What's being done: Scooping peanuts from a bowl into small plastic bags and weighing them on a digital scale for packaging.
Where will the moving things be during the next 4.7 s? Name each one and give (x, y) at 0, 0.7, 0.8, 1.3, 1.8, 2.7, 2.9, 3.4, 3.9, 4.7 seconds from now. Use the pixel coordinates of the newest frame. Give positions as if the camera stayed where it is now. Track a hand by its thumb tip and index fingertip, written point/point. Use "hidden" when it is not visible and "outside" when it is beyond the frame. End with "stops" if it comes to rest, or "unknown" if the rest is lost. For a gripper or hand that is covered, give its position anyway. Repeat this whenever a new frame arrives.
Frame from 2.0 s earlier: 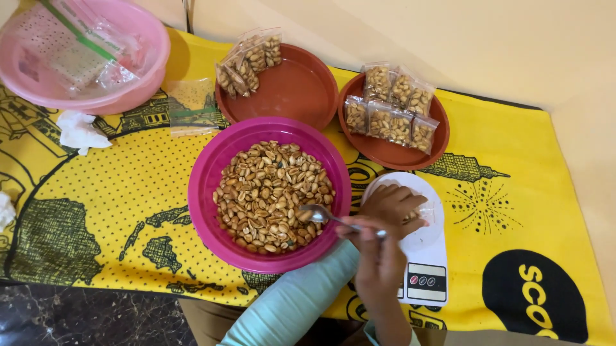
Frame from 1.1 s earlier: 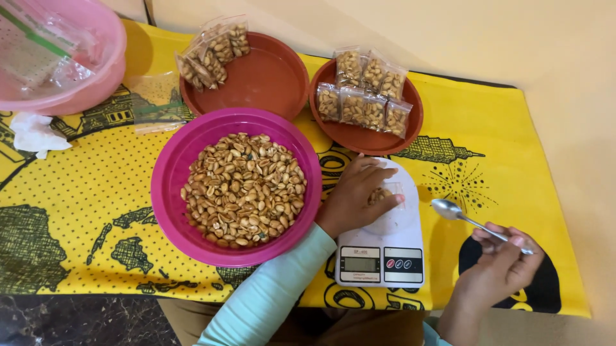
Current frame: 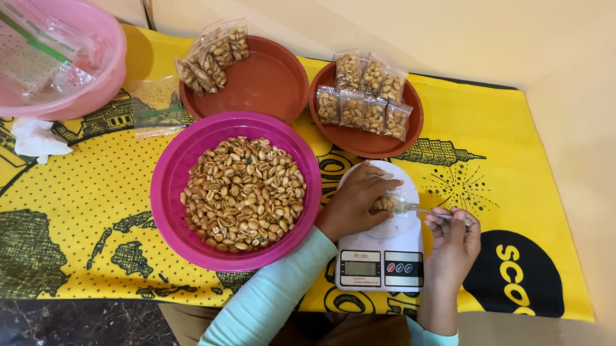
metal spoon: (430, 212) (437, 216) (443, 219) (439, 223) (360, 215) (453, 226) (452, 224) (448, 222) (428, 219) (425, 215)
right hand: (461, 214)/(454, 212) (472, 219)/(466, 218) (478, 221)/(472, 221) (483, 235)/(479, 230) (391, 238)/(385, 226) (497, 237)/(491, 231) (496, 236)/(490, 230) (488, 232)/(482, 226) (464, 222)/(458, 213) (458, 218)/(454, 213)

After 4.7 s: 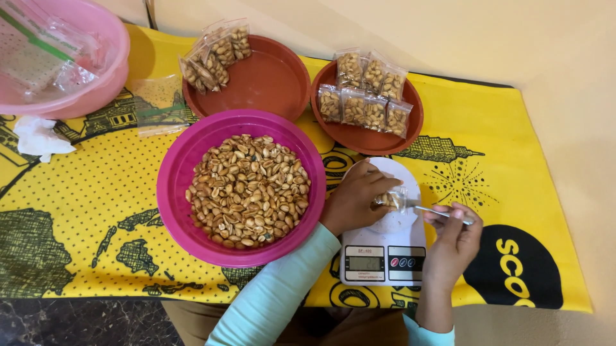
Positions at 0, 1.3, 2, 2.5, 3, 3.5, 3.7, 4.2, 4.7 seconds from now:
metal spoon: (428, 210) (461, 219) (344, 216) (372, 208) (461, 221) (450, 215) (447, 214) (432, 213) (440, 212)
left hand: (391, 208)/(403, 184) (392, 207)/(403, 184) (393, 195)/(395, 175) (390, 192)/(394, 177) (395, 211)/(405, 184) stops
right hand: (461, 211)/(457, 207) (499, 222)/(493, 221) (375, 228)/(370, 217) (400, 230)/(394, 218) (502, 225)/(495, 221) (486, 220)/(479, 215) (484, 220)/(476, 214) (465, 214)/(456, 206) (476, 216)/(469, 211)

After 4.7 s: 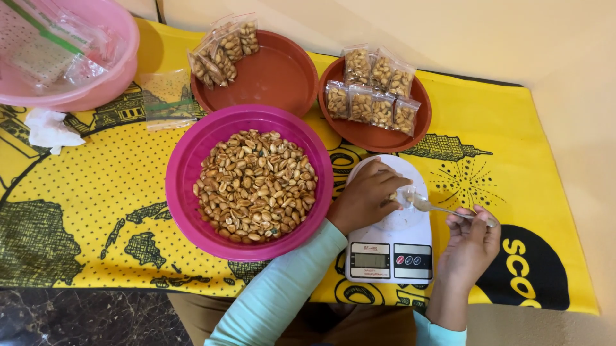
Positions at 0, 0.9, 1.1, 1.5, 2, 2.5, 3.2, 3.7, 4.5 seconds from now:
metal spoon: (447, 210) (452, 222) (363, 219) (418, 218) (475, 216) (465, 216) (443, 207) stops
left hand: (401, 207)/(412, 184) (397, 184)/(400, 174) (391, 182)/(398, 171) (393, 187)/(403, 179) (400, 195)/(404, 179) (401, 202)/(405, 178) (398, 205)/(408, 185) (401, 206)/(405, 181) (397, 207)/(409, 185)
right hand: (483, 215)/(476, 210) (501, 235)/(496, 230) (402, 237)/(392, 225) (319, 248)/(308, 232) (514, 228)/(510, 222) (502, 222)/(497, 219) (475, 213)/(470, 207) (478, 213)/(472, 207) (482, 214)/(476, 210)

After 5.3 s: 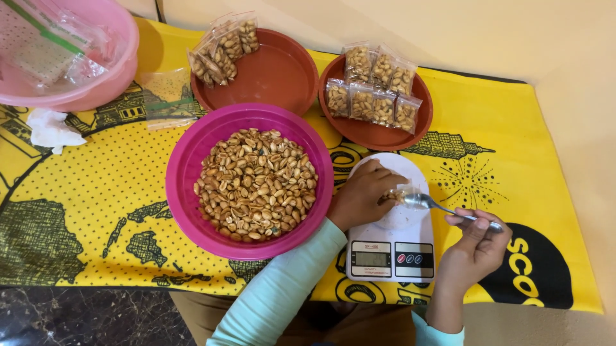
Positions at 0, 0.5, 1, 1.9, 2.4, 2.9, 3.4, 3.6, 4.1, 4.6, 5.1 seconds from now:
metal spoon: (448, 210) (440, 210) (444, 207) (443, 206) (447, 206) (454, 213) (442, 211) (440, 211) (438, 211) (432, 206) (444, 208)
left hand: (395, 199)/(409, 183) (397, 202)/(408, 183) (396, 200)/(408, 182) (397, 199)/(403, 185) (396, 198)/(401, 191) stops
right hand: (485, 218)/(478, 215) (471, 216)/(466, 213) (479, 213)/(473, 211) (478, 211)/(473, 209) (483, 214)/(478, 212) (493, 220)/(487, 217) (474, 220)/(469, 219) (470, 220)/(467, 218) (466, 218)/(463, 217) (466, 211)/(461, 209) (478, 213)/(473, 211)

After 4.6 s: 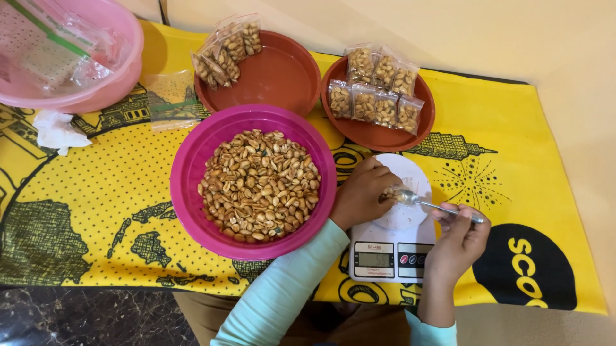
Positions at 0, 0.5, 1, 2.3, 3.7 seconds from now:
metal spoon: (434, 206) (446, 208) (457, 212) (436, 215) (294, 227)
right hand: (468, 211)/(463, 209) (480, 213)/(475, 212) (487, 216)/(482, 215) (477, 223)/(474, 221) (352, 253)/(362, 226)

